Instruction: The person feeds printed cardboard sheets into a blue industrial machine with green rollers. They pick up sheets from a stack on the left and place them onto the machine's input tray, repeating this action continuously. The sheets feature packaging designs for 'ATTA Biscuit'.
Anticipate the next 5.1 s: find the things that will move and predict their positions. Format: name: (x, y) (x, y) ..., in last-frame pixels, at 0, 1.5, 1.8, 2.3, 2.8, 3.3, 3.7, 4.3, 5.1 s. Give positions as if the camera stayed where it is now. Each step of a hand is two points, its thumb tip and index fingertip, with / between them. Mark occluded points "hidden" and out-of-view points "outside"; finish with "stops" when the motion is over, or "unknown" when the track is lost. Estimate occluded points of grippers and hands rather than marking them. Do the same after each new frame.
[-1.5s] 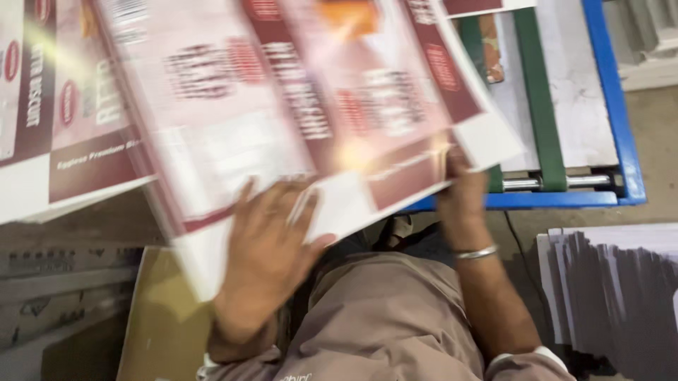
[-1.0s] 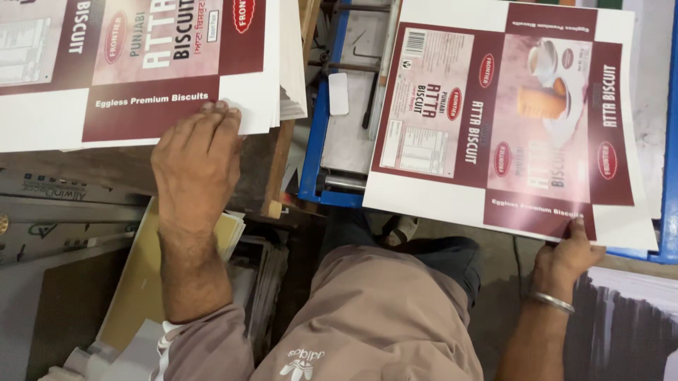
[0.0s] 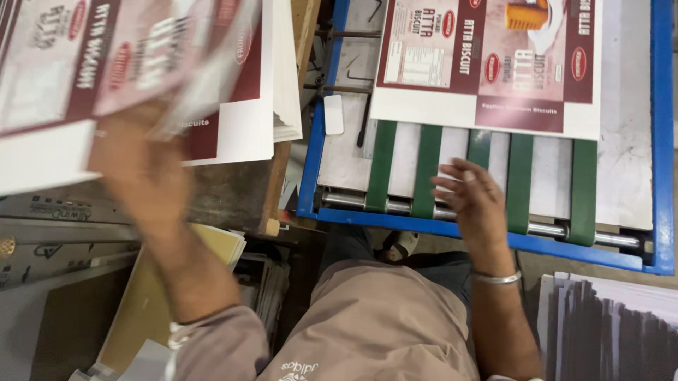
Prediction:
printed biscuit carton sheet: (106, 58) (493, 116) (500, 94) (635, 42) (635, 42) hidden hidden hidden hidden
printed biscuit carton sheet: (228, 106) (125, 66) (135, 53) (191, 39) (307, 71) (480, 108) (477, 146) (498, 94) (556, 55)
printed biscuit carton sheet: hidden hidden hidden hidden hidden (129, 57) (122, 75) (126, 69) (322, 81)
left hand: (170, 130)/(166, 105) (232, 153)/(231, 136) (237, 176)/(235, 140) (208, 155)/(205, 133) (393, 225)/(393, 180) (237, 155)/(227, 131) (231, 156)/(231, 142) (244, 184)/(229, 143) (384, 229)/(390, 190)
right hand: (469, 173)/(455, 161) (597, 212)/(603, 209) (554, 194)/(549, 186) (492, 193)/(482, 183) (411, 183)/(406, 162) (570, 211)/(587, 205) (579, 252)/(592, 240) (533, 200)/(527, 195) (405, 199)/(392, 176)

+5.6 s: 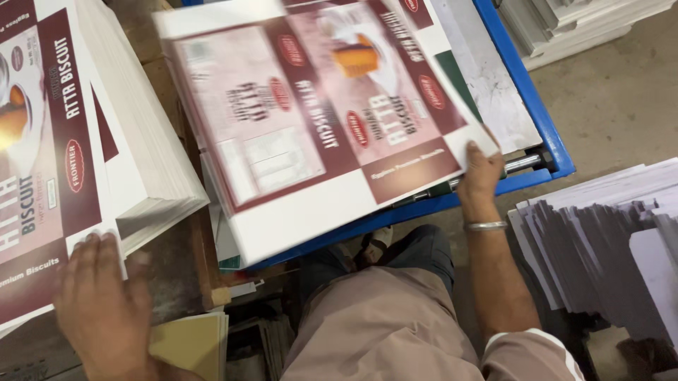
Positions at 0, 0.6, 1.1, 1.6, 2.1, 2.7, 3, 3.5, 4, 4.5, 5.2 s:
printed biscuit carton sheet: (323, 111) (380, 139) (358, 97) (295, 37) (295, 37) (295, 37) (295, 37) hidden hidden hidden hidden
printed biscuit carton sheet: (37, 159) outside outside outside (169, 138) (386, 114) (387, 150) (366, 108) (287, 45) stops
printed biscuit carton sheet: hidden hidden hidden (60, 219) (60, 219) outside outside outside (23, 193) (205, 131) (388, 159)
left hand: (145, 257)/(112, 245) (86, 268)/(94, 254) (115, 278)/(93, 252) (14, 296)/(3, 277) (299, 258)/(277, 218) (108, 260)/(102, 236) (115, 243)/(90, 237) (126, 251)/(100, 238) (179, 244)/(161, 211) (206, 244)/(159, 212) (121, 227)/(106, 220)
right hand: (469, 142)/(480, 125) (521, 189)/(528, 168) (476, 144)/(476, 139) (388, 181)/(380, 175) (330, 179)/(326, 174) (483, 172)/(494, 159) (495, 207)/(501, 191) (453, 157)/(453, 153) (342, 210)/(329, 198) (400, 154)/(402, 143) (519, 209)/(523, 196)

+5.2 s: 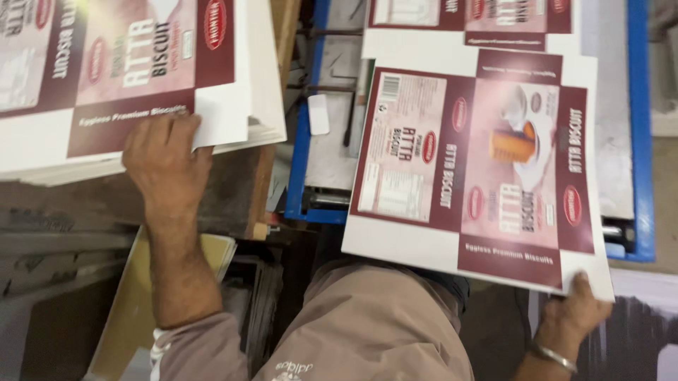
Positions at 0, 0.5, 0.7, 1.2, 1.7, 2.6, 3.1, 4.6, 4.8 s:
printed biscuit carton sheet: (477, 169) (474, 141) (471, 123) (451, 91) (451, 91) (451, 91) (451, 91) hidden hidden
printed biscuit carton sheet: (95, 58) (92, 65) (81, 63) (42, 88) (322, 85) (479, 164) (472, 121) outside outside
printed biscuit carton sheet: hidden hidden hidden (201, 76) (201, 76) (83, 79) (87, 68) (481, 112) (487, 133)
left hand: (204, 136)/(196, 124) (199, 137)/(194, 130) (202, 135)/(194, 131) (138, 115)/(134, 91) (340, 205)/(321, 152) (200, 130)/(195, 121) (206, 137)/(192, 127) (349, 260)/(342, 259) (354, 254)/(341, 258)
right hand: (581, 272)/(591, 261) (592, 238)/(599, 237) (564, 210)/(568, 205) (461, 200)/(452, 192) (466, 165)/(465, 143) (568, 261)/(577, 247) (558, 211)/(563, 202) (556, 220)/(571, 211) (562, 242)/(578, 234)

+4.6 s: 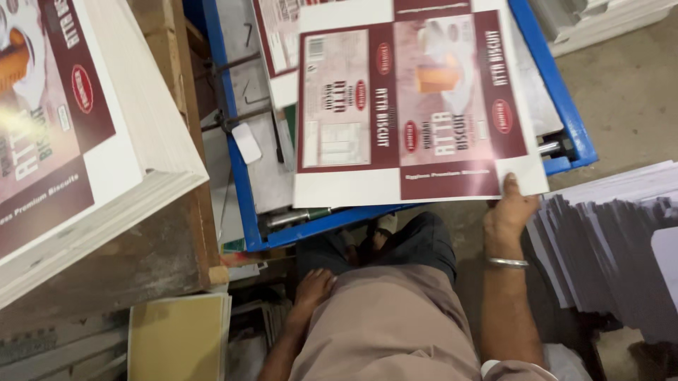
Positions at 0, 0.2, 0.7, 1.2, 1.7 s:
printed biscuit carton sheet: (408, 101) (420, 117) (405, 147) (418, 104) (401, 70)
printed biscuit carton sheet: (42, 116) (42, 116) (42, 116) (42, 116) outside
left hand: (340, 276)/(333, 277) (343, 269)/(333, 276) (317, 298)/(311, 292) (164, 217)/(116, 185) (138, 215)/(117, 181)
right hand: (508, 176)/(519, 163) (520, 194)/(532, 182) (519, 214)/(529, 201) (534, 157)/(540, 150) (456, 169)/(446, 164)

